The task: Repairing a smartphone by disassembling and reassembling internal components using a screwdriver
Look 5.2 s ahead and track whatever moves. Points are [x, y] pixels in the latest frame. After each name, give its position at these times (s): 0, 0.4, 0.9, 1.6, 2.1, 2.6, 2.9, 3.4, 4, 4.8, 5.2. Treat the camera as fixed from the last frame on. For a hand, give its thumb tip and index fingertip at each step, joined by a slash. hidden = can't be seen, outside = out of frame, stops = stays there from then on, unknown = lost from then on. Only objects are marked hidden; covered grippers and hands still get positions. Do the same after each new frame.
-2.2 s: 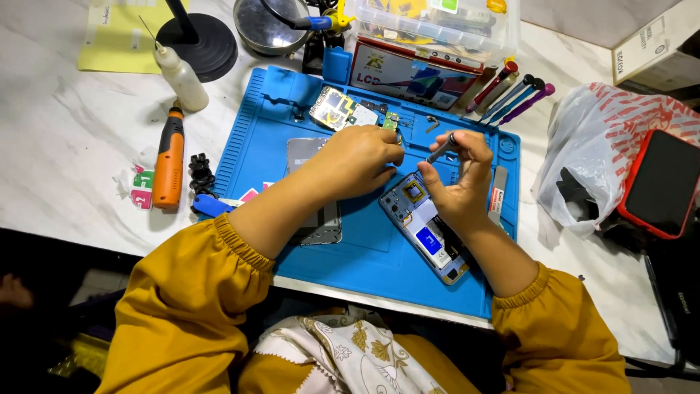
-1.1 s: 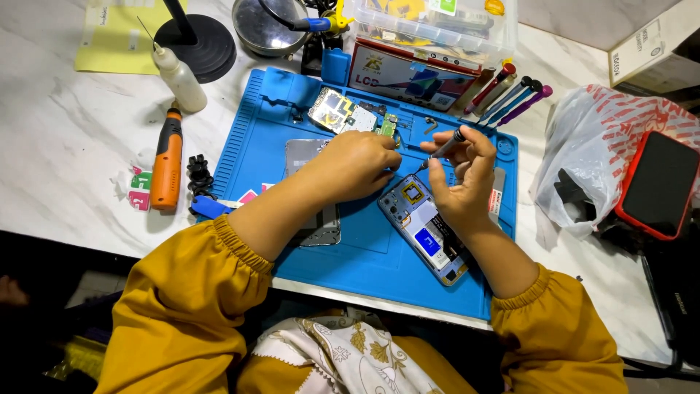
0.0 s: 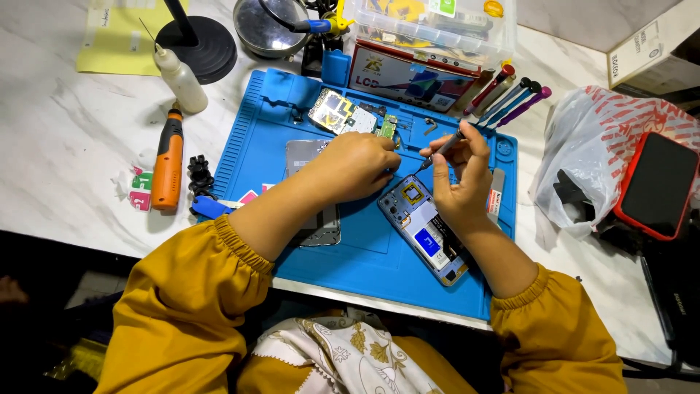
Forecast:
silver precision screwdriver with black cap: [444, 149] [446, 150] [427, 163] [418, 169] [407, 175] [414, 173] [418, 170] [417, 170] [442, 161] [419, 164] [413, 169]
left hand: [385, 173]/[390, 170] [386, 175]/[392, 171] [381, 176]/[390, 173] [379, 176]/[386, 173] [379, 176]/[388, 172] [377, 176]/[388, 172] [378, 177]/[387, 175] [380, 184]/[382, 181] [386, 192]/[383, 191] [393, 180]/[392, 186] [394, 182]/[392, 186]
right hand: [436, 155]/[462, 125] [433, 156]/[474, 120] [406, 178]/[445, 136] [402, 180]/[437, 141] [401, 181]/[420, 147] [399, 185]/[426, 153] [406, 180]/[430, 153] [400, 185]/[432, 147] [428, 167]/[462, 140] [422, 179]/[421, 132] [418, 179]/[410, 138]

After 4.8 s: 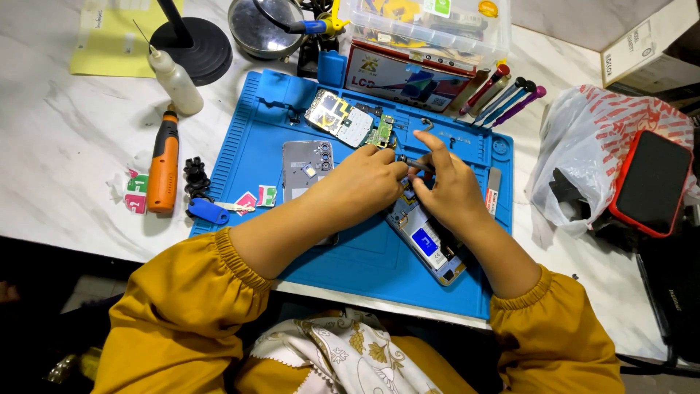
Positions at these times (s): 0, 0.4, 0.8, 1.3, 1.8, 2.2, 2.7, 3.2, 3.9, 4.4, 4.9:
silver precision screwdriver with black cap: [416, 164] [411, 170] [414, 170] [409, 170] [414, 169] [440, 152] [448, 160] [451, 160] [457, 149] [427, 160] [422, 162]
left hand: [390, 181]/[389, 187] [392, 182]/[389, 187] [391, 186]/[390, 190] [388, 186]/[391, 189] [389, 188]/[392, 190] [389, 186]/[387, 189] [386, 185]/[384, 184] [352, 161]/[357, 157] [327, 152]/[336, 159] [396, 166]/[400, 164] [395, 181]/[398, 187]
right hand: [419, 180]/[417, 133] [415, 180]/[407, 139] [416, 179]/[407, 136] [414, 181]/[408, 134] [415, 178]/[415, 138] [430, 151]/[434, 148] [435, 155]/[440, 160] [434, 157]/[441, 162] [447, 155]/[452, 151] [425, 169]/[422, 170] [420, 175]/[416, 171]

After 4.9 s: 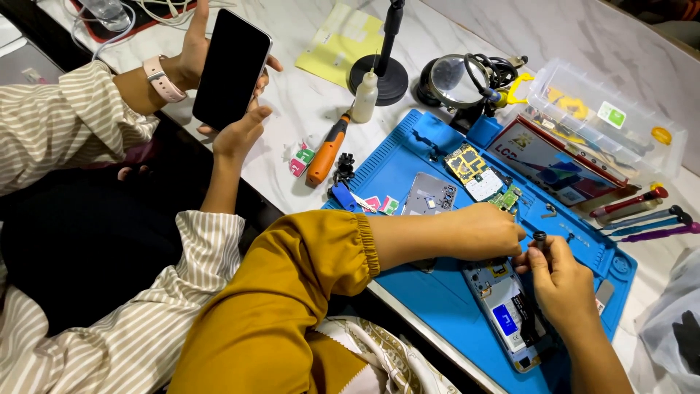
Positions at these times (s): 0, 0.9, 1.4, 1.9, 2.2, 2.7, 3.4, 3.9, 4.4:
silver precision screwdriver with black cap: [539, 241] [542, 242] [540, 239] [541, 239] [544, 239] [548, 242] [566, 245] [581, 241] [529, 261]
left hand: [501, 248]/[501, 253] [506, 244]/[495, 250] [509, 244]/[505, 247] [511, 247]/[518, 244] [509, 241]/[510, 242] [443, 194]/[440, 197] [430, 189]/[428, 190] [463, 196]/[452, 199] [470, 237]/[472, 229]
right hand: [533, 251]/[529, 247] [534, 248]/[533, 247] [535, 250]/[533, 246] [536, 247]/[534, 245] [538, 247]/[534, 244] [540, 247]/[539, 249] [555, 244]/[548, 240] [561, 245]/[595, 229] [500, 262]/[557, 248]

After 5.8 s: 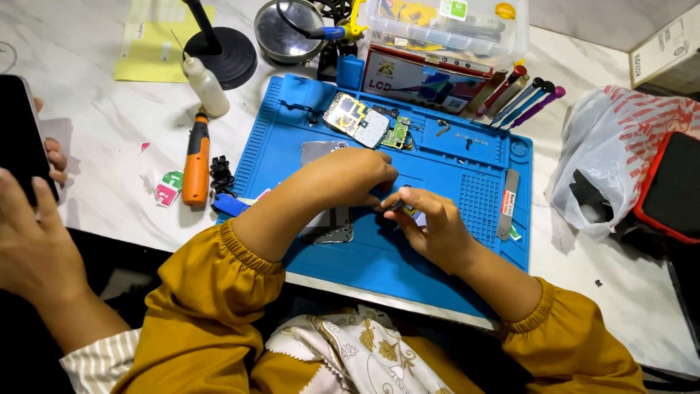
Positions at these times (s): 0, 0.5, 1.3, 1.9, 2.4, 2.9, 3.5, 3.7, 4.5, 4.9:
silver precision screwdriver with black cap: [394, 205] [397, 210] [402, 202] [406, 196] [409, 194] [406, 199] [397, 205] [405, 198] [401, 199] [401, 205]
left hand: [374, 206]/[383, 186] [376, 208]/[382, 194] [409, 202]/[416, 194] [399, 199]/[408, 195] [403, 205]/[408, 202] [399, 233]/[396, 206] [378, 219]/[376, 201] [377, 219]/[378, 205] [374, 215]/[373, 201] [372, 214]/[375, 205]
right hand: [386, 210]/[398, 189] [385, 216]/[390, 197] [412, 197]/[415, 167] [411, 203]/[411, 174] [412, 203]/[414, 172] [408, 207]/[410, 180] [395, 211]/[406, 185] [394, 211]/[410, 180] [386, 214]/[414, 176] [392, 214]/[416, 186]

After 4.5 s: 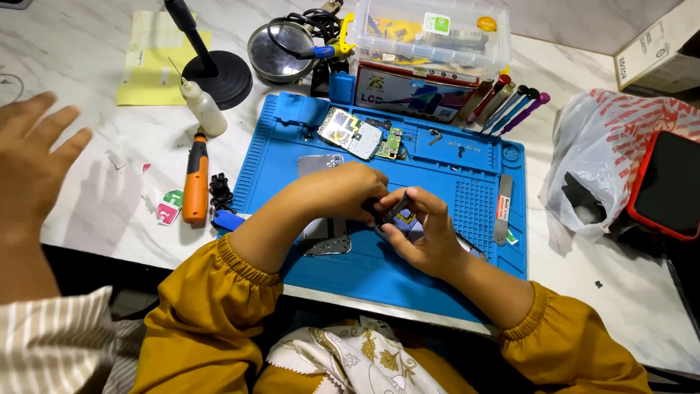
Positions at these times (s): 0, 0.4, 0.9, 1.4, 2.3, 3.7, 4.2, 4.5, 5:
silver precision screwdriver with black cap: [396, 209] [397, 215] [402, 193] [409, 191] [465, 158] [518, 163] [498, 206] [554, 274] [528, 234]
opened blue smartphone with exposed battery: [422, 232] [423, 234] [419, 247] [419, 246] [435, 245] stops
left hand: [372, 226]/[370, 212] [369, 225]/[372, 216] [375, 224]/[373, 211] [373, 227]/[373, 218] [375, 219]/[384, 216] [387, 151]/[383, 151] [341, 94]/[341, 98] [372, 131]/[372, 129] [395, 239]/[394, 243]
right hand: [383, 224]/[408, 186] [388, 224]/[409, 196] [394, 210]/[415, 173] [401, 205]/[428, 170] [448, 163]/[482, 141] [499, 153]/[546, 141] [489, 177]/[502, 170] [542, 238]/[580, 238] [526, 227]/[559, 215]

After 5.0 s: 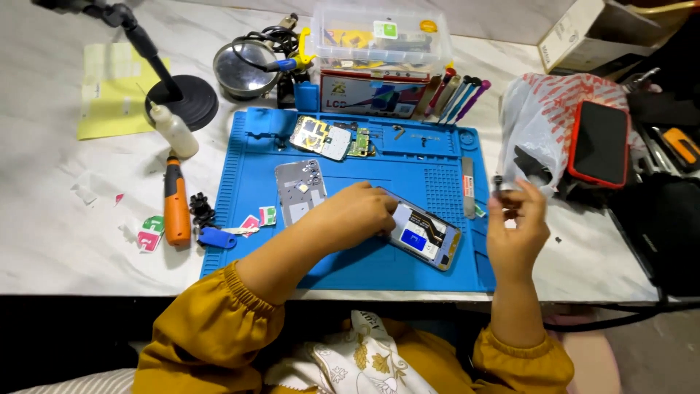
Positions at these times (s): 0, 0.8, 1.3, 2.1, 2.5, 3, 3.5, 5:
silver precision screwdriver with black cap: [498, 189] [470, 188] [418, 189] stops
opened blue smartphone with exposed battery: [413, 229] [414, 228] [409, 227] [409, 227] [409, 227] [411, 229] [411, 229] [388, 216]
left hand: [381, 229]/[381, 232] [386, 230]/[389, 228] [366, 169]/[371, 168] [288, 200]/[290, 180] [285, 193]/[287, 183] [405, 244]/[422, 203] [398, 251]/[417, 204] [373, 241]/[374, 191]
right hand: [494, 197]/[519, 182] [466, 194]/[479, 155] [463, 196]/[476, 168] [478, 201]/[486, 178] [472, 195]/[470, 184] [433, 213]/[437, 210] [430, 211]/[437, 217] [502, 190]/[509, 190]

